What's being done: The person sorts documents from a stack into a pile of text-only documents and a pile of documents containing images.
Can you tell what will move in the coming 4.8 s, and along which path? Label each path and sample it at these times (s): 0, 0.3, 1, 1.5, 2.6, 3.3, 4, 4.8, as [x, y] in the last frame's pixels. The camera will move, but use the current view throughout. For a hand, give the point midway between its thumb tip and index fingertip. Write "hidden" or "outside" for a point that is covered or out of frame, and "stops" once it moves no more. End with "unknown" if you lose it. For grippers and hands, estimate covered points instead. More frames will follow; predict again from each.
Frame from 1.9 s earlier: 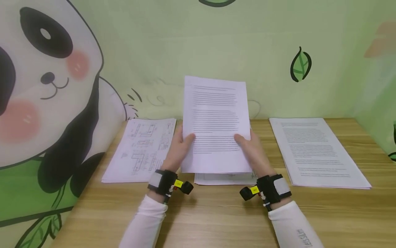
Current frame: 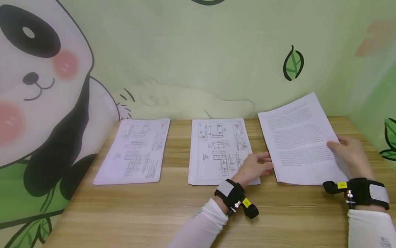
left hand: [264, 156] [269, 159] [274, 163] [263, 155] [191, 129] [156, 135] [129, 146] [125, 154]

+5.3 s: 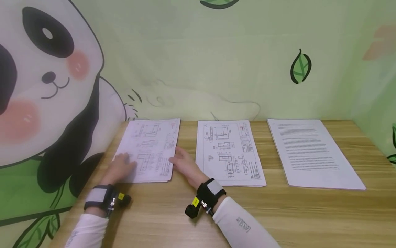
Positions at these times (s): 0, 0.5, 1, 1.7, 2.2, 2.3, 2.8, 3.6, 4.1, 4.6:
technical drawing sheet with red stamp: [148, 148] [157, 149] [164, 139] [192, 128] [218, 127] [222, 128] [228, 143] [225, 150] stops
left hand: [135, 156] [140, 153] [142, 145] [165, 134] [188, 134] [192, 135] [201, 146] [197, 150] [191, 146] [169, 135]
right hand: [173, 151] [176, 152] [187, 146] [215, 137] [239, 134] [243, 135] [249, 144] [247, 149] [236, 144] [205, 145]

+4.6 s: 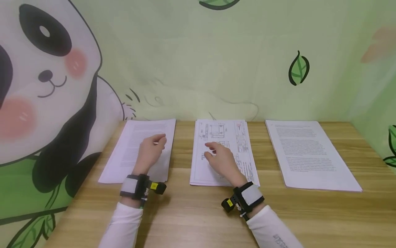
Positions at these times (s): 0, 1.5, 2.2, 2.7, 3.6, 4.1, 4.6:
white text-only sheet: [140, 149] [147, 149] [150, 149] [157, 149] [166, 136] [185, 131] [212, 127]
left hand: [167, 135] [134, 149] [140, 149] [144, 149] [140, 143] [159, 137] [184, 135]
right hand: [203, 146] [169, 154] [168, 154] [172, 150] [187, 144] [206, 140] [231, 137]

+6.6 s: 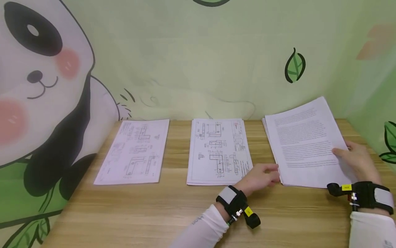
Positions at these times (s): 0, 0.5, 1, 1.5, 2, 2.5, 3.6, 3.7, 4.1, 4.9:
technical drawing sheet: [136, 149] [136, 149] [136, 149] [136, 149] [136, 149] [136, 149] [136, 149] [136, 149] [136, 149] [147, 151]
left hand: [271, 167] [274, 168] [274, 166] [251, 142] [203, 129] [165, 132] [128, 143] [126, 145] [123, 148] [131, 148]

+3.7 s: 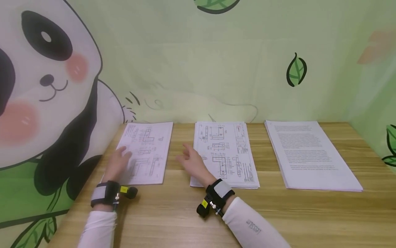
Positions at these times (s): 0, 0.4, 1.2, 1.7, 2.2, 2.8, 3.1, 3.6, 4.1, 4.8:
technical drawing sheet: [140, 151] [140, 151] [151, 152] [161, 147] [175, 134] [212, 135] [222, 141] [225, 151] stops
left hand: [131, 146] [127, 150] [135, 150] [137, 147] [149, 141] [184, 142] [194, 145] [197, 151] [194, 151] [168, 136]
right hand: [179, 147] [170, 151] [169, 153] [178, 148] [194, 140] [229, 141] [238, 146] [242, 152] [244, 151] [224, 137]

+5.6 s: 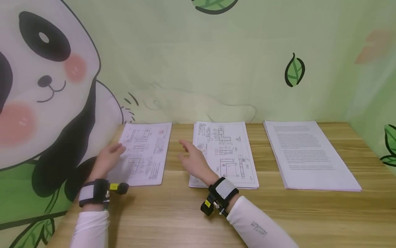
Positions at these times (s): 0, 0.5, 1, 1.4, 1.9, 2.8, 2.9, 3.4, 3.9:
technical drawing sheet with red stamp: [139, 152] [139, 152] [139, 152] [141, 153] [150, 153] [168, 138] [172, 135] [196, 126] [223, 133]
right hand: [178, 145] [169, 154] [164, 154] [168, 153] [168, 155] [188, 146] [192, 143] [216, 136] [239, 142]

